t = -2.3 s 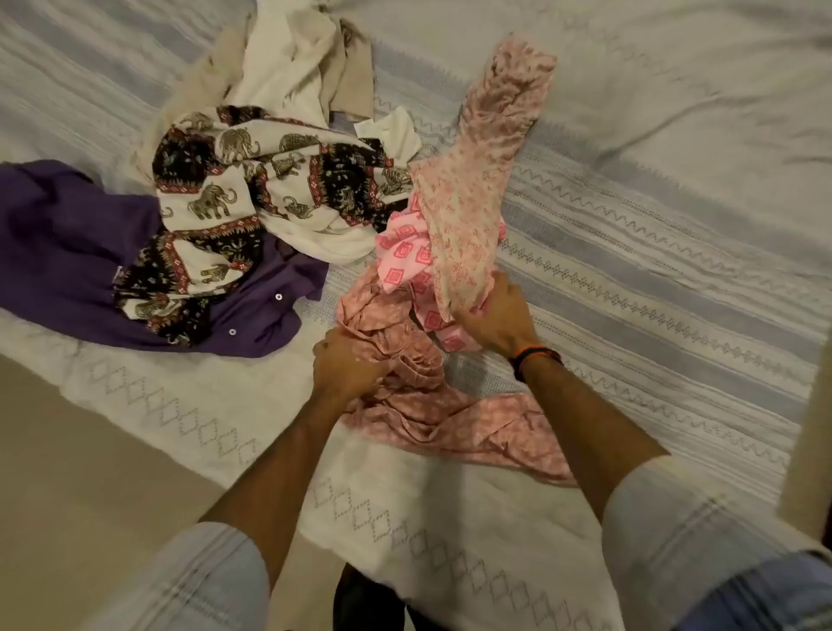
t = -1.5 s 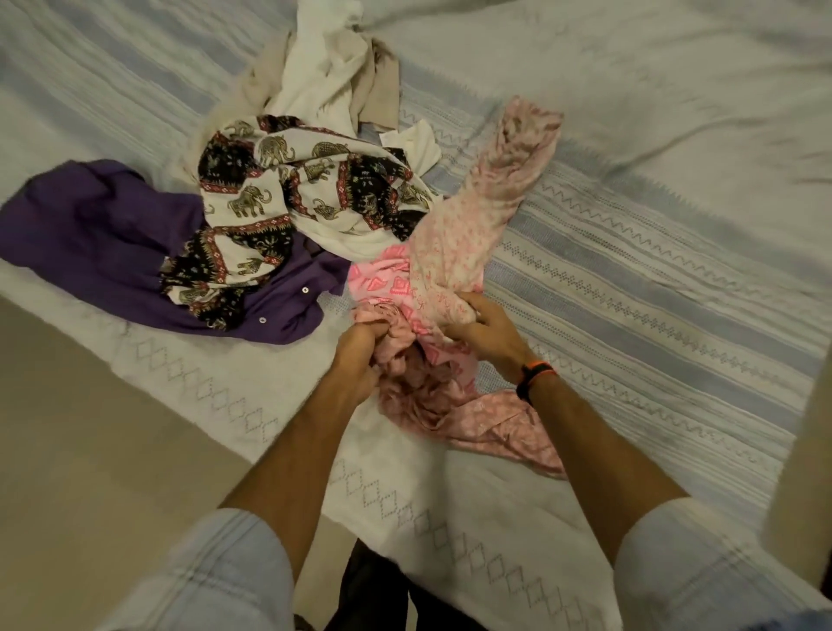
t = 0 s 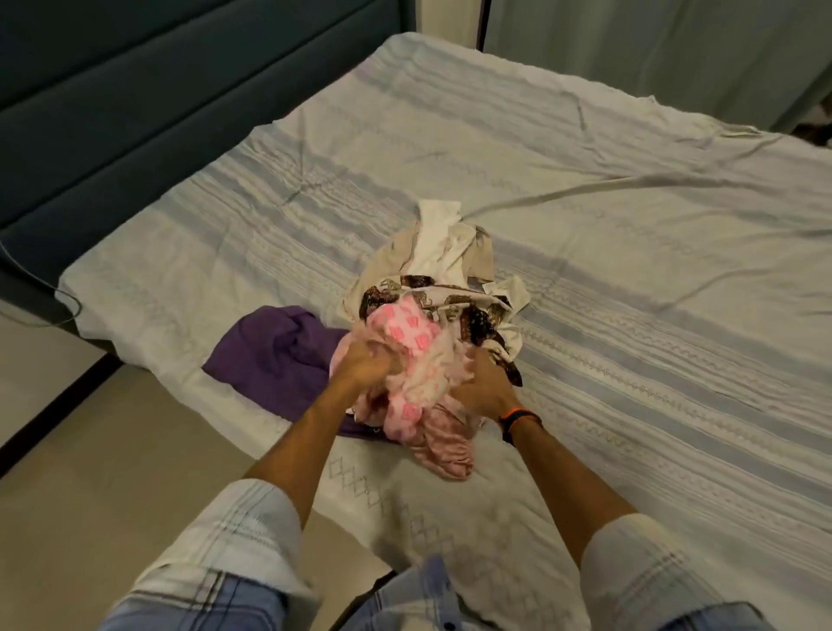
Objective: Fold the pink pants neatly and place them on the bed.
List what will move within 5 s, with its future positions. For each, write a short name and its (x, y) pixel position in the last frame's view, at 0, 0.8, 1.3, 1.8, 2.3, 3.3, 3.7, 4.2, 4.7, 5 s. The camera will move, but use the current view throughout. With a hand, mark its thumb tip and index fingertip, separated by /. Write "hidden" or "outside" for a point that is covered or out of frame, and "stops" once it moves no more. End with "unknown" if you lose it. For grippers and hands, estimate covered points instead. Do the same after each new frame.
dusty pink leaf-print pants: (422, 423) (378, 386) (361, 362) (385, 341) (428, 293) (803, 458) outside (825, 413) outside outside
pale pink floral shorts: (435, 368) (453, 382) (465, 380) (476, 387) stops
bright pink diamond-print garment: (404, 332) (402, 325) (431, 371) stops
left hand: (406, 362)/(394, 354) (395, 393)/(383, 395) (402, 354)/(402, 350) (401, 287)/(397, 275) (417, 297)/(414, 309) outside/(785, 324) outside outside outside outside
right hand: (448, 387)/(464, 357) (432, 414)/(437, 399) (403, 392)/(422, 372) (389, 307)/(392, 321) (440, 217)/(434, 225) outside outside outside outside outside

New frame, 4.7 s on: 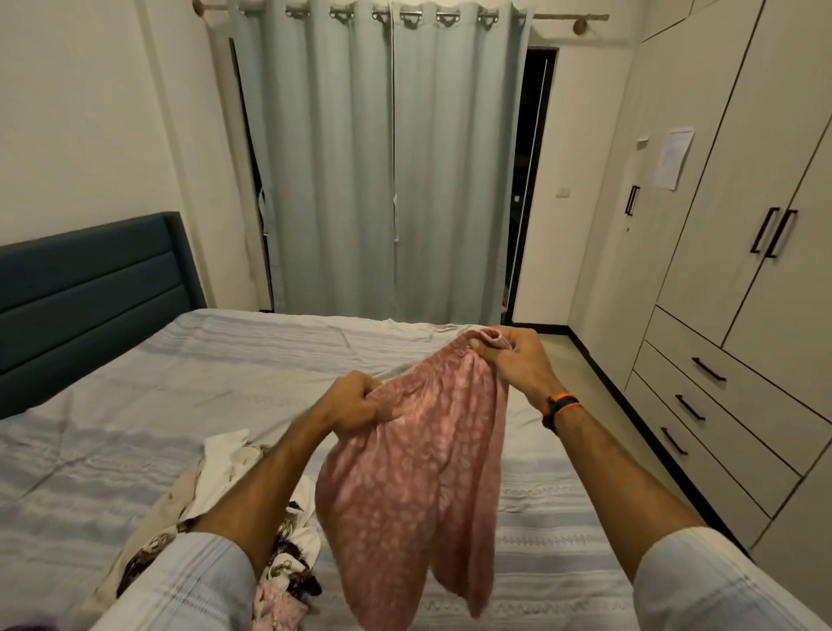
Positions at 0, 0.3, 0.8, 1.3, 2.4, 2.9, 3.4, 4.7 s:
dusty pink leaf-print pants: (416, 468) (460, 460) (443, 471) (460, 472) (439, 498) (455, 501) (451, 490) (455, 493)
left hand: (404, 414)/(381, 418) (392, 386)/(377, 393) (399, 380)/(389, 393) (391, 365)/(394, 375) (450, 381)/(454, 387) (456, 418)/(466, 395) (441, 389)/(410, 373) (430, 401)/(424, 392)
right hand: (469, 342)/(467, 338) (502, 346)/(503, 351) (514, 375)/(516, 382) (521, 370)/(517, 367) (456, 383)/(478, 402) (457, 397)/(464, 402) (468, 389)/(459, 383) (493, 388)/(494, 402)

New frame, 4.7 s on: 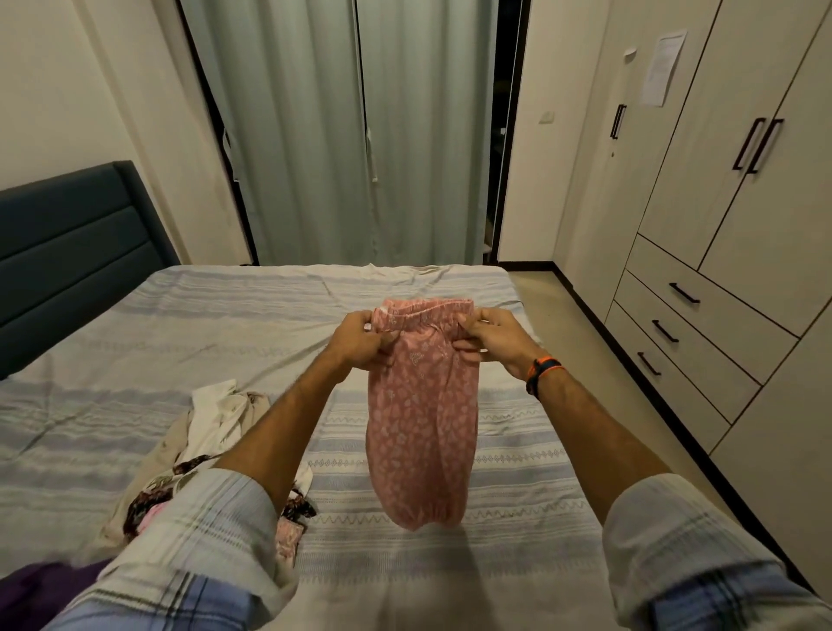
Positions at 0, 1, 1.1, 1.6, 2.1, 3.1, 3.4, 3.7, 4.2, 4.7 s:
dusty pink leaf-print pants: (422, 416) (422, 408) (423, 377) (428, 366) (428, 491) (429, 520) (429, 518) (429, 524) (427, 525) (428, 563)
left hand: (394, 332)/(390, 325) (403, 327)/(399, 324) (403, 303)/(398, 301) (398, 379)/(397, 371) (393, 574)/(391, 562) (409, 583)/(398, 585) (416, 579)/(403, 551) (409, 626)/(420, 576) (394, 613)/(411, 579) outside
right hand: (457, 315)/(459, 329) (452, 315)/(459, 324) (455, 293)/(456, 302) (465, 362)/(462, 368) (462, 563)/(470, 573) (463, 571)/(474, 578) (460, 581)/(465, 563) outside/(458, 603) (471, 615)/(455, 589) outside

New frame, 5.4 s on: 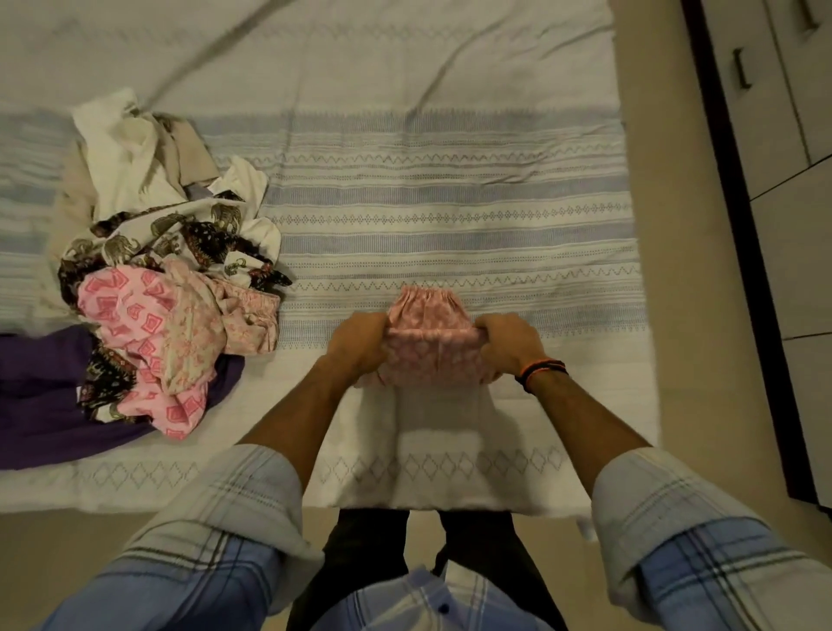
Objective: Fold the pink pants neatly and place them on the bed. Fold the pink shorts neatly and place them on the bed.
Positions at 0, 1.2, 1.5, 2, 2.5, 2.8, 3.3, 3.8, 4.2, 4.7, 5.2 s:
dusty pink leaf-print pants: (432, 338) (424, 329) (425, 328) (471, 321) (581, 339) (589, 339) (599, 339) (599, 326) stops
left hand: (379, 342)/(385, 333) (398, 329)/(360, 315) (410, 327)/(383, 315) (470, 327)/(439, 307) (593, 352)/(560, 320) (610, 371)/(576, 338) (605, 372)/(571, 333) (498, 390)/(457, 357) (292, 459)/(264, 429) (149, 485)/(131, 464) (131, 409)/(120, 391)
right hand: (487, 351)/(476, 339) (451, 316)/(478, 318) (448, 319)/(465, 312) (504, 317)/(522, 308) (639, 338)/(656, 331) (652, 371)/(655, 347) (655, 370)/(665, 347) (538, 389)/(547, 360) (343, 446)/(356, 409) (198, 455)/(214, 419) (167, 380)/(183, 358)

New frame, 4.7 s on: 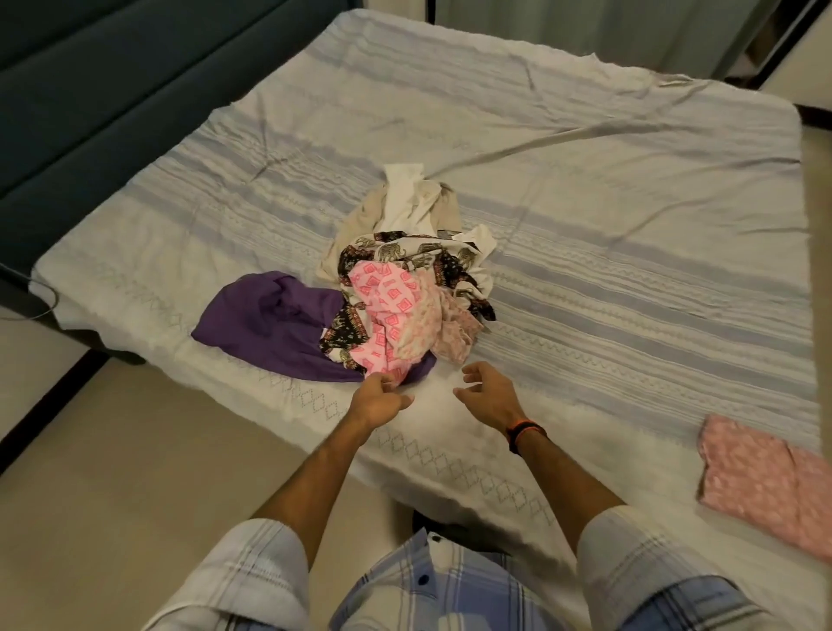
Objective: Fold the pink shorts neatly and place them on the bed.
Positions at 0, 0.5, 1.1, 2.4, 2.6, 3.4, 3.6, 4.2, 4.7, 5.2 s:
pale pink floral shorts: (435, 321) (435, 321) (433, 317) (428, 247) (414, 241) (427, 236) (465, 248) (525, 257) (525, 244) (507, 238)
left hand: (413, 399)/(393, 383) (402, 348)/(388, 336) (414, 328)/(405, 323) (403, 235)/(410, 208) (422, 232)/(413, 217) (413, 158)/(411, 140) (439, 200)/(432, 192) (519, 167)/(539, 171) (571, 175)/(556, 145) (545, 144)/(543, 130)
right hand: (457, 392)/(467, 375) (434, 339)/(442, 330) (428, 318)/(437, 317) (435, 189)/(436, 213) (440, 158)/(430, 174) (439, 173)/(433, 190) (472, 161)/(453, 174) (537, 199)/(564, 172) (576, 162)/(563, 166) (571, 136)/(563, 140)

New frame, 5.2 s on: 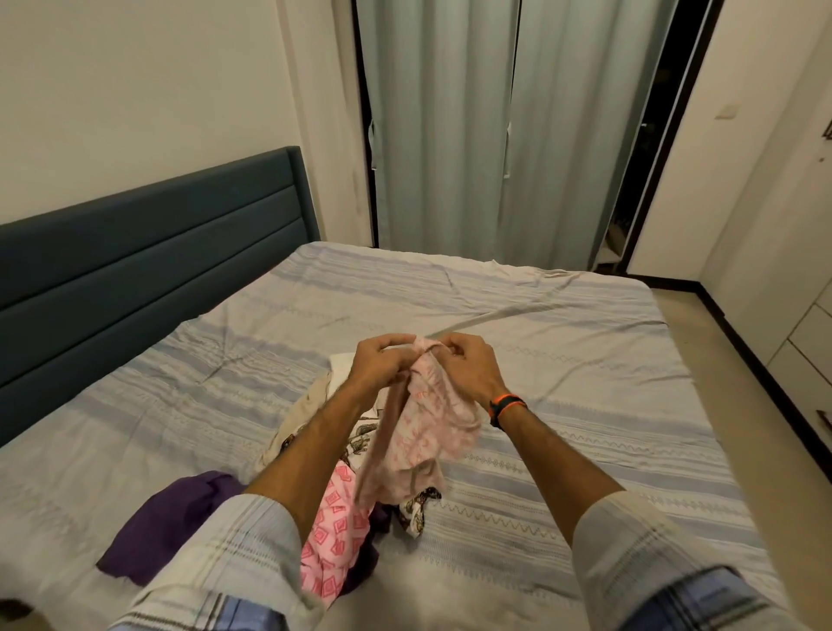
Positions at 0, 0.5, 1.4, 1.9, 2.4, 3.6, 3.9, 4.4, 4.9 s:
pale pink floral shorts: (416, 423) (418, 456) (413, 410) (405, 415) (410, 424) (419, 409) (414, 406) (423, 403) (416, 414)
left hand: (418, 355)/(417, 345) (411, 362)/(414, 358) (327, 362)/(331, 350) (335, 345)/(338, 346) (333, 345)/(331, 347) (329, 347)/(344, 345) (337, 353)/(349, 346) (359, 338)/(346, 339) (354, 342)/(348, 350)
right hand: (437, 348)/(433, 350) (412, 351)/(419, 354) (501, 350)/(492, 341) (512, 335)/(503, 331) (513, 346)/(503, 347) (505, 358)/(500, 356) (516, 362)/(504, 351) (492, 345)/(507, 347) (497, 346)/(499, 345)

